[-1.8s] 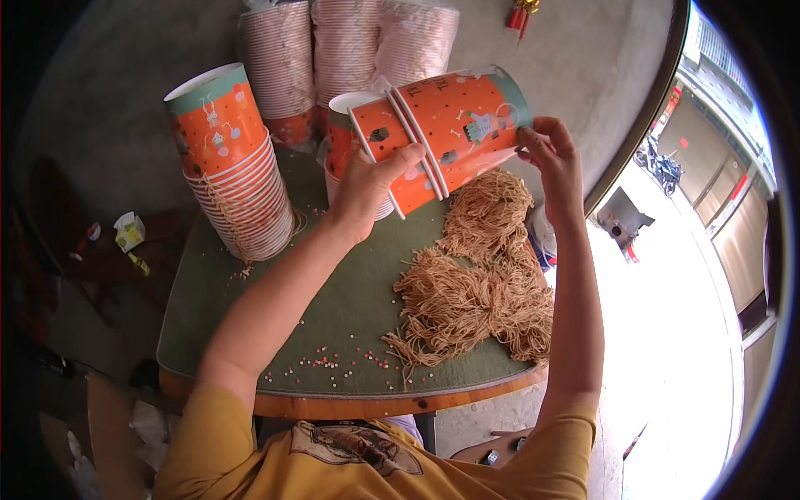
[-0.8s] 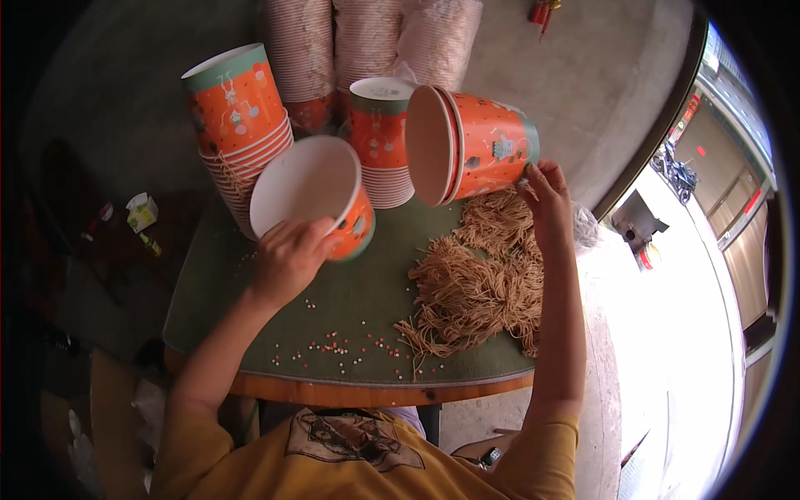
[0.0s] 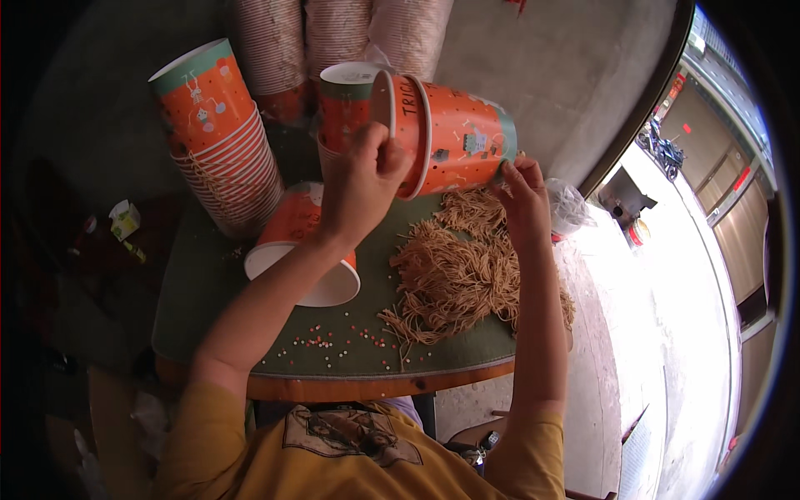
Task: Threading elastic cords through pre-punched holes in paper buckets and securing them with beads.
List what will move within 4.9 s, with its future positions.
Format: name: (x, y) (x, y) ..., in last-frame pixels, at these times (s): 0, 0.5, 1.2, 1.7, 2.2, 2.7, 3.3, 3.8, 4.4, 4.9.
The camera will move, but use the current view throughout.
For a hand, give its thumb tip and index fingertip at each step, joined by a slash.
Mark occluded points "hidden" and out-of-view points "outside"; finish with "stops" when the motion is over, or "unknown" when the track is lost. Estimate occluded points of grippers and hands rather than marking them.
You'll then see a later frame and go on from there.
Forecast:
orange Halloween paper bucket: (301, 245) (301, 245) (340, 211) (348, 206) stops
orange Halloween paper bucket: (408, 131) (285, 112) (213, 277) (280, 278) (280, 277) (278, 282) (278, 282) (274, 280) (258, 291) (255, 286)
orange Halloween paper bucket: (465, 139) (455, 164) (445, 166) stops
single tan cord: hidden hidden hidden (412, 332) (375, 341) (322, 339) (325, 367) (309, 353) (298, 322) (290, 323)
left hand: (400, 155)/(382, 157) (155, 168)/(168, 151) (158, 347)/(149, 329) (299, 341)/(290, 329) (306, 359)/(302, 339) (307, 372)/(315, 363) (316, 386)/(316, 375) (258, 347)/(255, 329) (238, 314)/(247, 299) (251, 314)/(251, 296)
right hand: (511, 165)/(512, 165) (478, 211)/(478, 202) (396, 197)/(408, 190) (409, 331)/(416, 325) (357, 349)/(358, 343) (323, 338)/(327, 330) (328, 387)/(324, 355) (318, 360)/(317, 356) (309, 330)/(308, 322) (299, 332)/(299, 326)

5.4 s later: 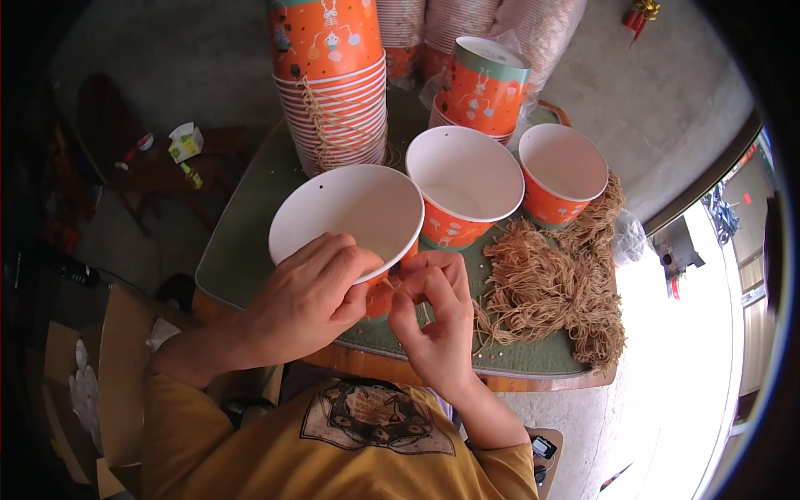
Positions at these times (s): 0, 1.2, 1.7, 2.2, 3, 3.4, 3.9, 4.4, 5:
single tan cord: (391, 285) (394, 286) (396, 261) (411, 266) (427, 253) (425, 253) (431, 260) (439, 259) (426, 276)
left hand: (354, 286)/(370, 266) (381, 285)/(376, 281) (383, 256)/(382, 251) (404, 272)/(414, 257) (422, 263)/(422, 276) (421, 263)/(420, 274) (416, 257)/(421, 265) (409, 270)/(415, 268) (405, 268)/(420, 243)
right hand: (395, 297)/(406, 296) (394, 291)/(405, 287) (399, 274)/(404, 261) (411, 261)/(405, 257) (450, 239)/(438, 236) (429, 269)/(438, 273) (411, 285)/(420, 281) (463, 275)/(452, 247) (425, 279)/(426, 272)

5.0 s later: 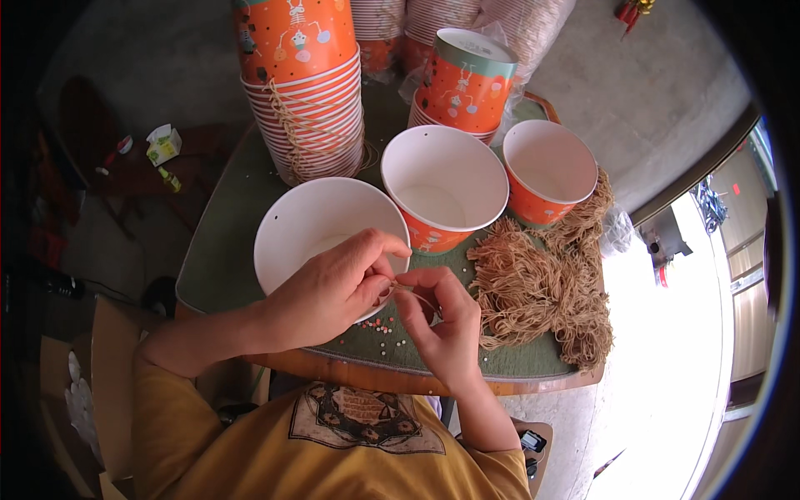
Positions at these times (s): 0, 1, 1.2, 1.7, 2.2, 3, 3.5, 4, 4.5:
single tan cord: (406, 290) (412, 299) (408, 289) (405, 288) (406, 294) (402, 295) (388, 290) (405, 294) (406, 295)
left hand: (384, 283)/(399, 257) (380, 301)/(384, 287) (384, 287)/(393, 278) (379, 290)/(392, 274) (382, 287)/(384, 277) (378, 285)/(392, 270) (373, 289)/(398, 274) (388, 287)/(391, 277) (386, 290)/(390, 281)

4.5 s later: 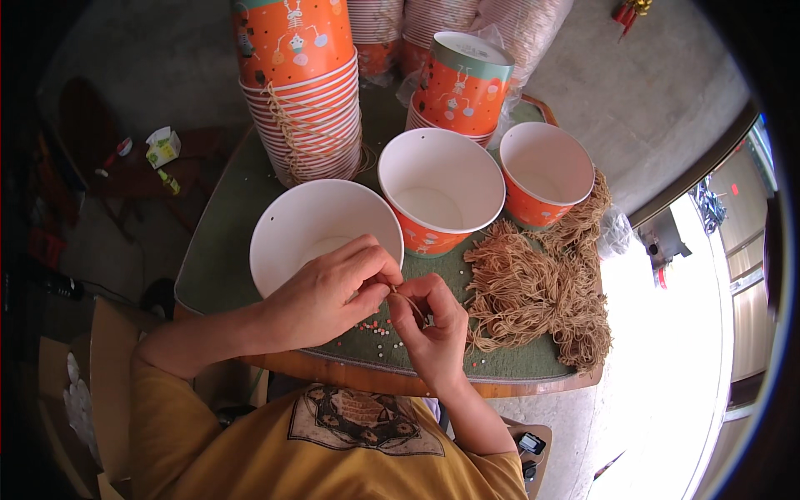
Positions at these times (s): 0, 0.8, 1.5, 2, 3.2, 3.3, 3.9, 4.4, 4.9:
left hand: (382, 291)/(386, 283) (382, 285)/(382, 268) (386, 284)/(392, 261) (386, 290)/(394, 264) (388, 294)/(400, 258) (388, 292)/(404, 257) (388, 290)/(397, 265) (380, 292)/(390, 274) (378, 290)/(388, 279)
right hand: (390, 300)/(402, 299) (391, 297)/(400, 297) (399, 292)/(408, 288) (397, 291)/(406, 293) (397, 295)/(403, 290) (396, 294)/(403, 290) (403, 287)/(406, 285) (407, 291)/(411, 288) (405, 295)/(408, 291)

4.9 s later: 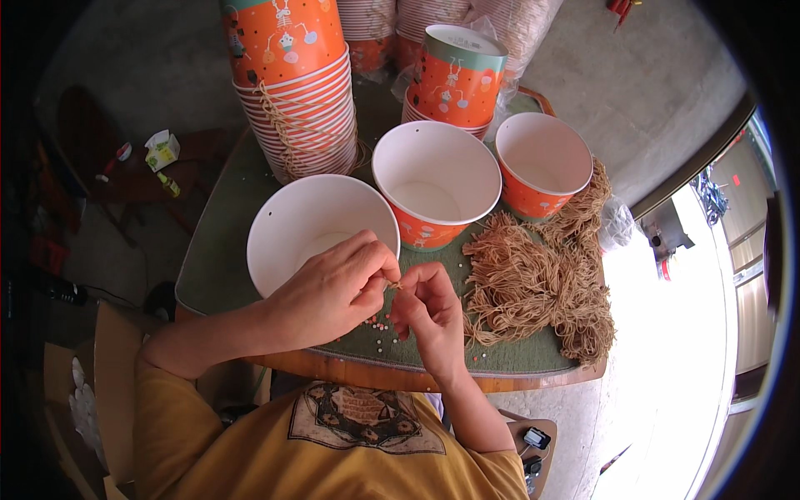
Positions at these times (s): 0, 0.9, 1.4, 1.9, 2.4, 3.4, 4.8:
orange Halloween paper bucket: (322, 249) (322, 249) (322, 249) (322, 249) (322, 249) (305, 242) (300, 227)
single tan cord: (395, 286) (396, 288) (391, 290) (385, 298) (381, 296) (329, 340) (306, 333)
left hand: (375, 285)/(384, 273) (373, 282)/(384, 276) (372, 281)/(386, 276) (367, 281)/(382, 266) (372, 298)/(381, 279) (325, 325)/(331, 327) (322, 336)/(328, 325)
right hand: (402, 290)/(405, 286) (417, 287)/(410, 290) (404, 291)/(400, 298) (392, 306)/(398, 306) (384, 309)/(391, 302) (326, 373)/(329, 371) (321, 381)/(319, 381)

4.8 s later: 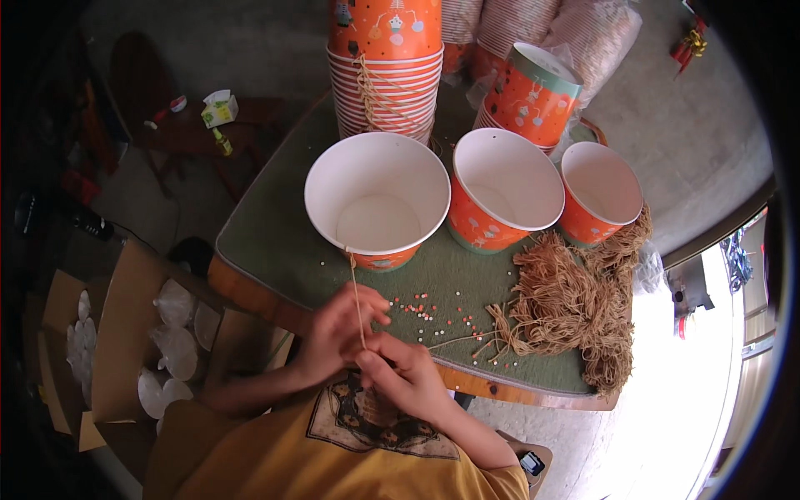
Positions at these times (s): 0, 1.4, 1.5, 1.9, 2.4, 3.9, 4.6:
orange Halloween paper bucket: (378, 200) (351, 205) (352, 205) (353, 203) (350, 205) (346, 211) (349, 212)
single tan cord: (358, 306) (424, 220) (427, 222) (422, 222) (416, 219) (400, 225) (404, 225)
left hand: (373, 312)/(381, 302) (402, 315)/(398, 315) (397, 314)/(392, 312) (392, 298)/(388, 293) (378, 264)/(388, 237) (378, 254)/(378, 250) (397, 249)/(394, 247)
right hand: (362, 357)/(359, 357) (487, 248)/(460, 260) (468, 254)/(456, 253) (401, 310)/(406, 289) (419, 281)/(431, 282) (395, 266)/(404, 265) (403, 251)/(404, 251)

